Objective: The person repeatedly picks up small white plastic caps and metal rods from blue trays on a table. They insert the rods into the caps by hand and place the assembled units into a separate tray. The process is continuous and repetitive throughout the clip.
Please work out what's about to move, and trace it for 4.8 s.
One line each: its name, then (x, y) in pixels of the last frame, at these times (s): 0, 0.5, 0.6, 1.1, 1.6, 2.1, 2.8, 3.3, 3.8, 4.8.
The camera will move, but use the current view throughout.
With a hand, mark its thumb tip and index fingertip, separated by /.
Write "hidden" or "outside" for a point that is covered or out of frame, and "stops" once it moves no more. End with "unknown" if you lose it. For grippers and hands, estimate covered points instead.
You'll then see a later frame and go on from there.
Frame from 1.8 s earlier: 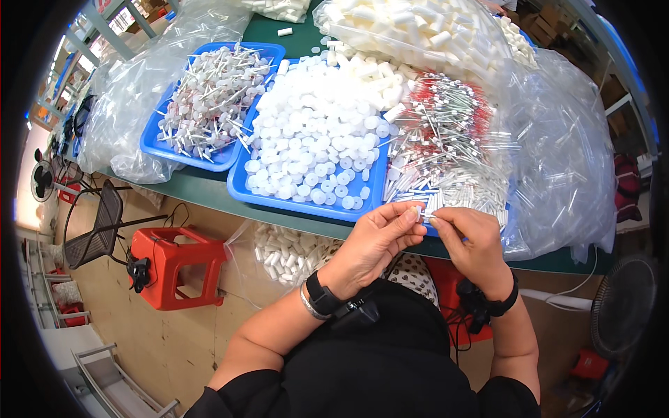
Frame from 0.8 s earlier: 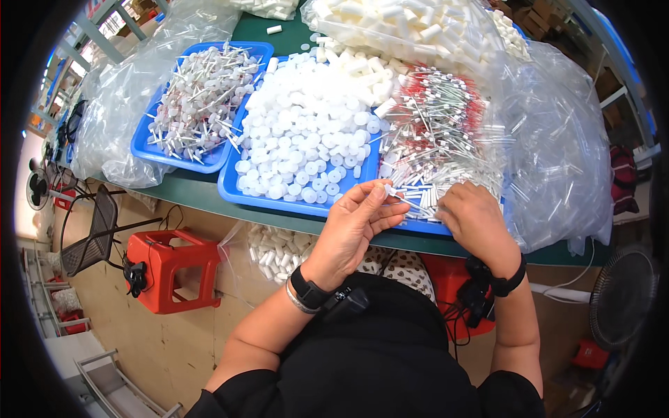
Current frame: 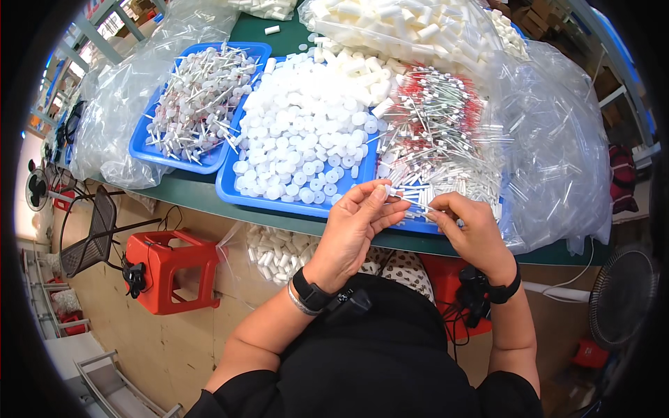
round white plastic cap: (388, 190) (394, 195) (407, 205) hidden hidden hidden hidden hidden hidden hidden
thin metal rod with red tip: hidden hidden hidden hidden hidden hidden (409, 206) (414, 205) (413, 206) (398, 196)
left hand: (378, 188)/(390, 184) (385, 194)/(396, 188) (397, 203)/(407, 194) (300, 133)/(314, 125) (341, 182)/(343, 159) (336, 184)/(339, 171) (373, 189)/(391, 187) (378, 191)/(394, 183) (387, 200)/(395, 189) (370, 184)/(384, 180)
right hand: (432, 216)/(437, 209) (432, 214)/(436, 206) (428, 216)/(428, 208) (441, 205)/(433, 184) (448, 170)/(441, 159) (437, 177)/(440, 180) (427, 214)/(426, 205) (431, 212)/(432, 207) (435, 216)/(436, 210) (461, 205)/(458, 198)

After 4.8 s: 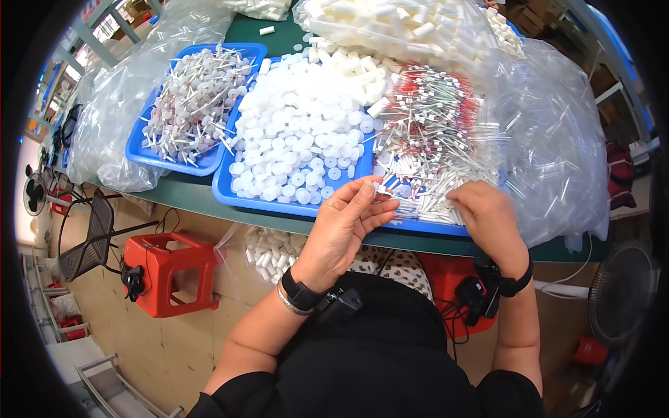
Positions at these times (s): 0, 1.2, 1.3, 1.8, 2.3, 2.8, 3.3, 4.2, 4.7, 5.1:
round white plastic cap: (376, 187) (378, 189) (377, 190) (384, 185) (387, 177) (393, 163) (396, 176) hidden hidden hidden
thin metal rod with red tip: (395, 195) (396, 198) (396, 198) (401, 195) (405, 189) (412, 176) (417, 188) hidden hidden hidden
left hand: (367, 184)/(380, 180) (372, 186)/(381, 182) (371, 186)/(380, 182) (378, 184)/(386, 181) (376, 173)/(389, 174) (383, 159)/(390, 157) (387, 172)/(395, 172) (207, 83)/(212, 77) (255, 112)/(243, 92) (355, 165)/(361, 154)
right hand: (458, 204)/(455, 197) (457, 191)/(461, 177) (484, 169)/(493, 149) (455, 185)/(448, 179) (440, 201)/(434, 199) (433, 200)/(435, 197) (440, 205)/(444, 200) (457, 186)/(456, 181) (459, 191)/(460, 192) (461, 187)/(456, 181)

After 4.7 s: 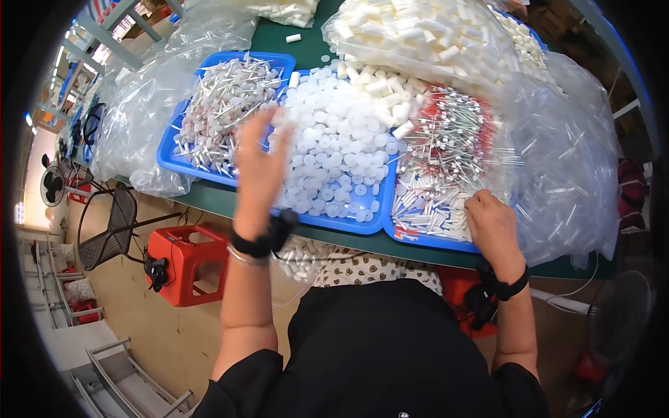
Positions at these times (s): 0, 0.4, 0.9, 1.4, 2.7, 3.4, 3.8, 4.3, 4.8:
round white plastic cap: hidden hidden hidden (424, 221) (423, 220) (423, 210) (415, 203) (408, 196) (406, 197)
thin metal rod with red tip: hidden (466, 210) (473, 200) (467, 211) (434, 224) (436, 226) (428, 217) (425, 206) (426, 207)
left hand: (288, 131)/(276, 111) (379, 182)/(385, 173) (377, 179)/(383, 167) (414, 213)/(428, 207) (419, 217)/(428, 211) (418, 209)/(428, 208) (407, 201)/(418, 199) (403, 194)/(413, 187) (400, 194)/(410, 189)
right hand: (472, 210)/(473, 211) (474, 208)/(469, 201) (473, 200)/(464, 201) (470, 211)/(462, 206) (444, 227)/(444, 222) (448, 225)/(445, 224) (471, 208)/(469, 206) (455, 221)/(459, 214) (450, 223)/(451, 213)

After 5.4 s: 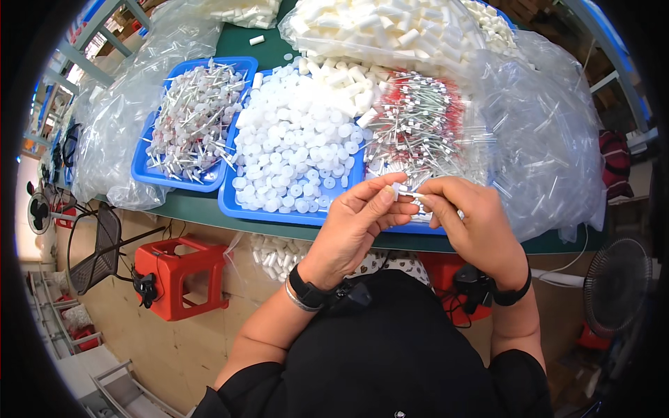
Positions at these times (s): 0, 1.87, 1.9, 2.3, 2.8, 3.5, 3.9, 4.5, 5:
round white plastic cap: hidden hidden hidden (365, 195) (365, 195) (381, 202) (385, 196) (365, 188) (365, 187)
thin metal rod with red tip: hidden (423, 185) (418, 186) (391, 197) (389, 203) (390, 204) (404, 205) (383, 197) (387, 196)
left hand: (385, 188)/(401, 176) (333, 171)/(333, 157) (332, 170)/(332, 157) (352, 189)/(366, 180) (355, 188)/(372, 181) (372, 200)/(387, 193) (375, 196)/(390, 191) (358, 186)/(370, 182) (358, 186)/(370, 181)
right hand: (428, 200)/(426, 193) (426, 193)/(431, 184) (424, 194)/(428, 186) (408, 203)/(413, 197) (408, 209)/(411, 205) (400, 211)/(403, 207) (393, 206)/(391, 204) (424, 202)/(424, 200) (417, 209)/(419, 206)

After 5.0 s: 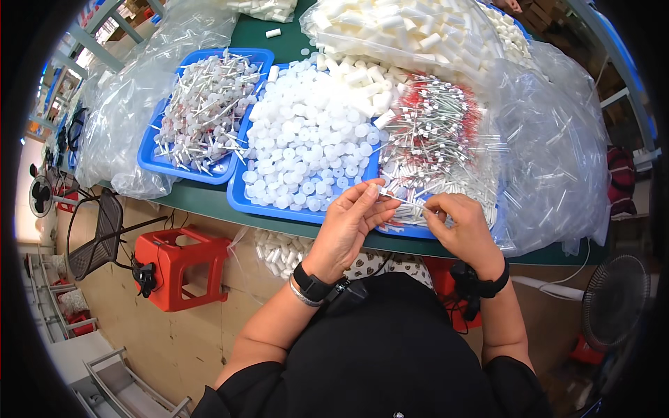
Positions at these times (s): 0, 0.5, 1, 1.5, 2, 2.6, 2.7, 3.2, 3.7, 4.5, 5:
round white plastic cap: (378, 189) (394, 199) hidden hidden hidden hidden hidden hidden hidden hidden hidden
round white plastic cap: hidden hidden hidden hidden hidden (382, 199) (384, 199) (382, 197) (385, 200) (399, 206) (373, 187)
thin metal rod with red tip: hidden hidden hidden hidden (424, 184) (404, 208) (405, 207) (403, 212) (405, 207) (406, 210) (390, 197)
left hand: (372, 187)/(383, 183) (388, 201)/(398, 189) (217, 102)/(220, 91) (327, 165)/(325, 143) (355, 188)/(357, 177) (370, 196)/(382, 188) (372, 195)/(387, 189) (371, 194)/(385, 188) (376, 198)/(387, 192) (390, 207)/(403, 201) (364, 186)/(376, 184)
right hand: (429, 214)/(432, 211) (419, 207)/(417, 214) (442, 185)/(438, 176) (433, 181)/(430, 179) (432, 190)/(435, 185) (419, 214)/(423, 210) (421, 213)/(425, 211) (421, 219)/(425, 215) (422, 215)/(428, 212) (409, 213)/(409, 212) (450, 212)/(448, 209)

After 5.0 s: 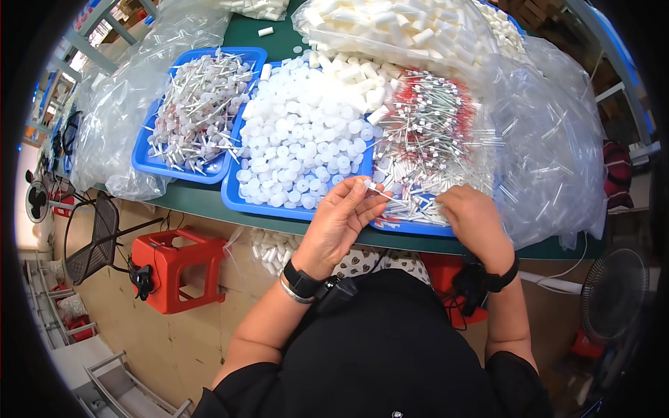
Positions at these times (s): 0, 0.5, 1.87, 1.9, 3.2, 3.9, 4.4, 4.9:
thin metal rod with red tip: (385, 193) (403, 196) hidden hidden hidden hidden hidden hidden
round white plastic cap: hidden hidden hidden hidden (360, 181) (382, 195) stops
thin metal rod with red tip: hidden hidden hidden hidden (413, 195) (401, 202) (401, 205) (402, 209)
left hand: (359, 182)/(370, 180) (374, 187)/(384, 180) (203, 118)/(192, 109) (196, 118)/(179, 110) (359, 183)/(357, 175) (373, 193)/(383, 186) (375, 195)/(386, 189) (372, 189)/(387, 191)
right hand: (446, 208)/(444, 204) (432, 207)/(434, 202) (422, 186)/(421, 183) (419, 189)/(418, 185) (420, 203)/(425, 200) (418, 210)/(420, 206) (414, 208)/(420, 208) (411, 207)/(410, 226)

